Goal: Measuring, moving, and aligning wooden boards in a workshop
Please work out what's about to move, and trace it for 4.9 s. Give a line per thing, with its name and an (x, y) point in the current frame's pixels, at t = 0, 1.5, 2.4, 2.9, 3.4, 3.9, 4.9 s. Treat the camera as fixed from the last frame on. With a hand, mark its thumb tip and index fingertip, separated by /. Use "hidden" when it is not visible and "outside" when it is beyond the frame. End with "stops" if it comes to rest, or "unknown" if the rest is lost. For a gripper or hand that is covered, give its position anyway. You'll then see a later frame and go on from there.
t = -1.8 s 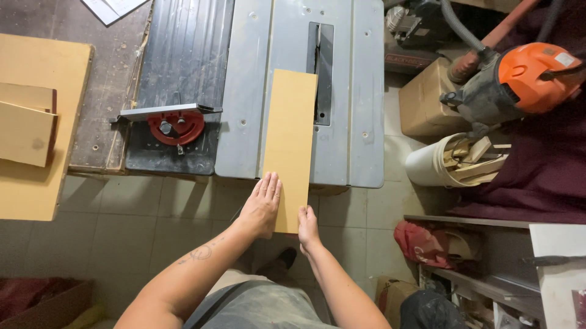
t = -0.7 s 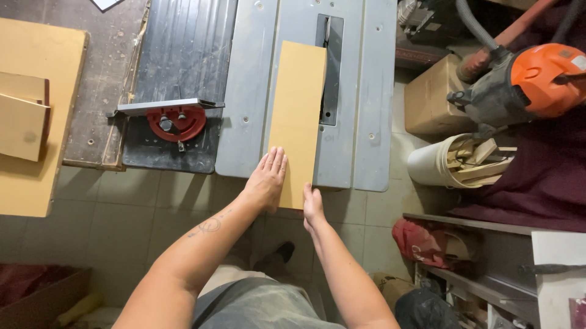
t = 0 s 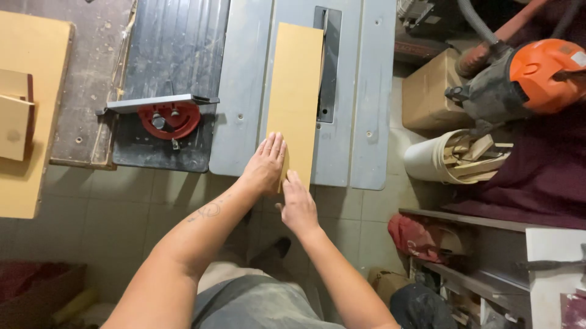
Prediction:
long tan wooden board: (293, 108) (295, 83) stops
red miter gauge with metal fence: (168, 116) (165, 115) (248, 210) (247, 215) (247, 215) (242, 215) (253, 176)
left hand: (275, 190)/(285, 145) (211, 136)/(202, 102) (252, 235)/(246, 230) (251, 238)/(246, 233) (252, 237)/(247, 232) (246, 236)/(241, 230) (261, 197)/(256, 192)
right hand: (280, 204)/(284, 178) (281, 167)/(281, 144) (282, 165)/(283, 143) (282, 164)/(283, 143) (281, 164)/(283, 142) (281, 165)/(283, 143) (278, 155)/(284, 142)

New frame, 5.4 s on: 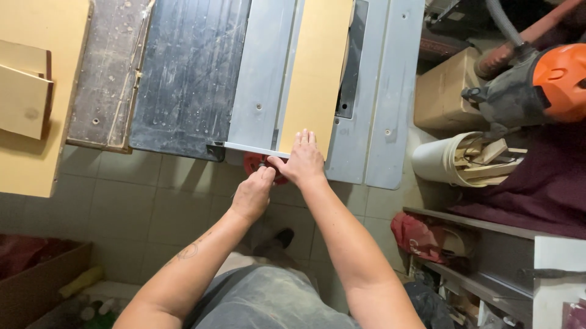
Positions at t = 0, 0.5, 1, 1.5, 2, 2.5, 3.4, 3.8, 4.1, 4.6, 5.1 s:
long tan wooden board: (318, 73) (318, 68) (318, 66) (317, 70) (317, 66) (317, 63) (318, 56) (320, 49) (322, 42) (324, 26) (324, 17)
red miter gauge with metal fence: (266, 163) (268, 159) (267, 157) (269, 160) (273, 162) (273, 160) (274, 153) (275, 145) (277, 140) (280, 123) (282, 112)
left hand: (272, 186)/(271, 178) (273, 182)/(272, 174) (267, 181)/(272, 168) (269, 182)/(290, 146) (265, 182)/(287, 148) (264, 180)/(287, 147) (265, 172)/(288, 141) (267, 163)/(289, 132) (267, 158)/(290, 128) (273, 142)/(293, 111) (272, 130)/(293, 100)
right hand: (269, 159)/(300, 134) (269, 156)/(300, 130) (268, 153)/(301, 129) (282, 156)/(299, 135) (274, 192)/(297, 176) (285, 167)/(283, 165) (287, 162)/(281, 165) (286, 157)/(276, 168) (280, 156)/(271, 170) (273, 155)/(263, 171) (281, 164)/(263, 179)

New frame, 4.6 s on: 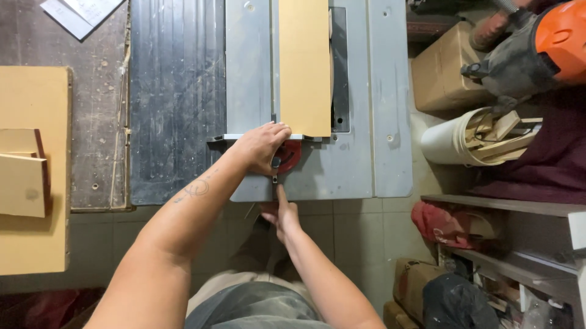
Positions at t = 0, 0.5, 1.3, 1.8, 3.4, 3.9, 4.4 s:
long tan wooden board: (305, 48) (304, 38) outside outside outside outside (218, 83)
red miter gauge with metal fence: (278, 152) (278, 140) (277, 103) (279, 102) (279, 221) (261, 252) (21, 130)
left hand: (275, 172)/(289, 137) (272, 160)/(288, 125) (278, 125)/(281, 94) (276, 126)/(284, 87) (299, 243)/(297, 244) (282, 281)/(280, 283) (49, 129)/(16, 117)
right hand: (278, 184)/(271, 200) (288, 191)/(272, 208) (341, 205)/(350, 209) outside outside outside outside

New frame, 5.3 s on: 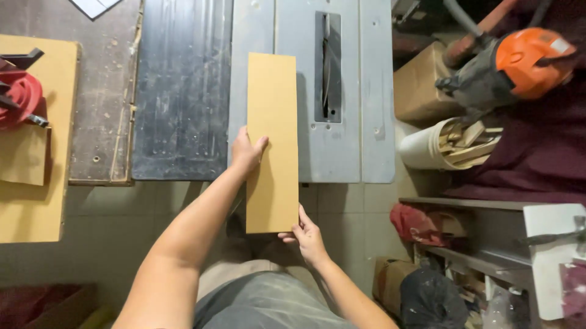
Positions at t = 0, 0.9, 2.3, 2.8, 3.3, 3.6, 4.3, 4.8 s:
long tan wooden board: (273, 143) (294, 124) (299, 111) (299, 103) (300, 96) (300, 93) (301, 77) (303, 63)
left hand: (266, 140)/(252, 130) (268, 209)/(293, 161) (281, 194)/(300, 147) (281, 186)/(301, 139) (282, 180)/(301, 133) (283, 176)/(302, 129) (282, 164)/(301, 115) (284, 151)/(302, 102)
right hand: (293, 224)/(300, 204) (288, 213)/(295, 187) (305, 190)/(298, 174) (306, 184)/(299, 166) (307, 178)/(299, 160) (307, 175)/(299, 156) (365, 161)/(390, 155) (366, 158)/(391, 151)

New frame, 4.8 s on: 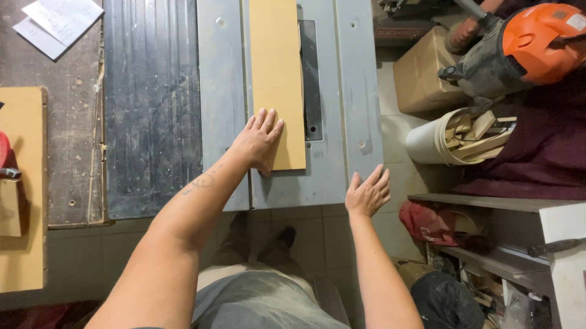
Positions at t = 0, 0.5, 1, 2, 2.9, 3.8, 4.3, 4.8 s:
long tan wooden board: (277, 82) (276, 73) (277, 62) (277, 40) (257, 28) (132, 144) (89, 288) outside
left hand: (265, 176)/(282, 122) (266, 164)/(281, 110) (264, 153)/(280, 98) (265, 129)/(280, 74) (248, 114)/(222, 76) (92, 225)/(149, 211) outside outside
right hand: (355, 175)/(382, 166) (355, 175)/(381, 165) (355, 175)/(382, 165) (356, 176)/(382, 165) (354, 183)/(378, 171) (228, 247)/(227, 243) (148, 177)/(133, 172) outside/(28, 198)

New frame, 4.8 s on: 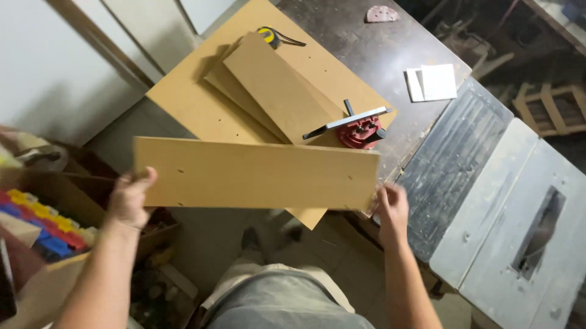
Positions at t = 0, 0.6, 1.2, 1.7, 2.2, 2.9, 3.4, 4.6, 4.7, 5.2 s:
long tan wooden board: (258, 175) (244, 140) (289, 119) (291, 124) (284, 130) (280, 114) (287, 108) (293, 114) (293, 113) (288, 111)
red miter gauge with metal fence: (359, 130) (414, 139) (407, 143) stops
stack of tan wooden boards: (272, 94) (272, 94) (272, 94) (304, 102) (293, 123) (286, 108) (294, 104) (301, 109) (301, 108) (296, 107)
left hand: (153, 170)/(159, 162) (153, 105)/(157, 99) (240, 78)/(217, 62) (229, 82)/(221, 58) (231, 88)/(230, 55) (226, 77)/(233, 56) (232, 58)/(231, 35) (232, 67)/(231, 40) stops
right hand: (380, 190)/(381, 184) (420, 146)/(425, 144) (340, 154)/(353, 163) (342, 162)/(371, 158) (340, 174)/(374, 158) (346, 158)/(371, 150) (370, 160)/(381, 153) (367, 162)/(385, 152) (368, 162)/(385, 153) (372, 165)/(388, 154)

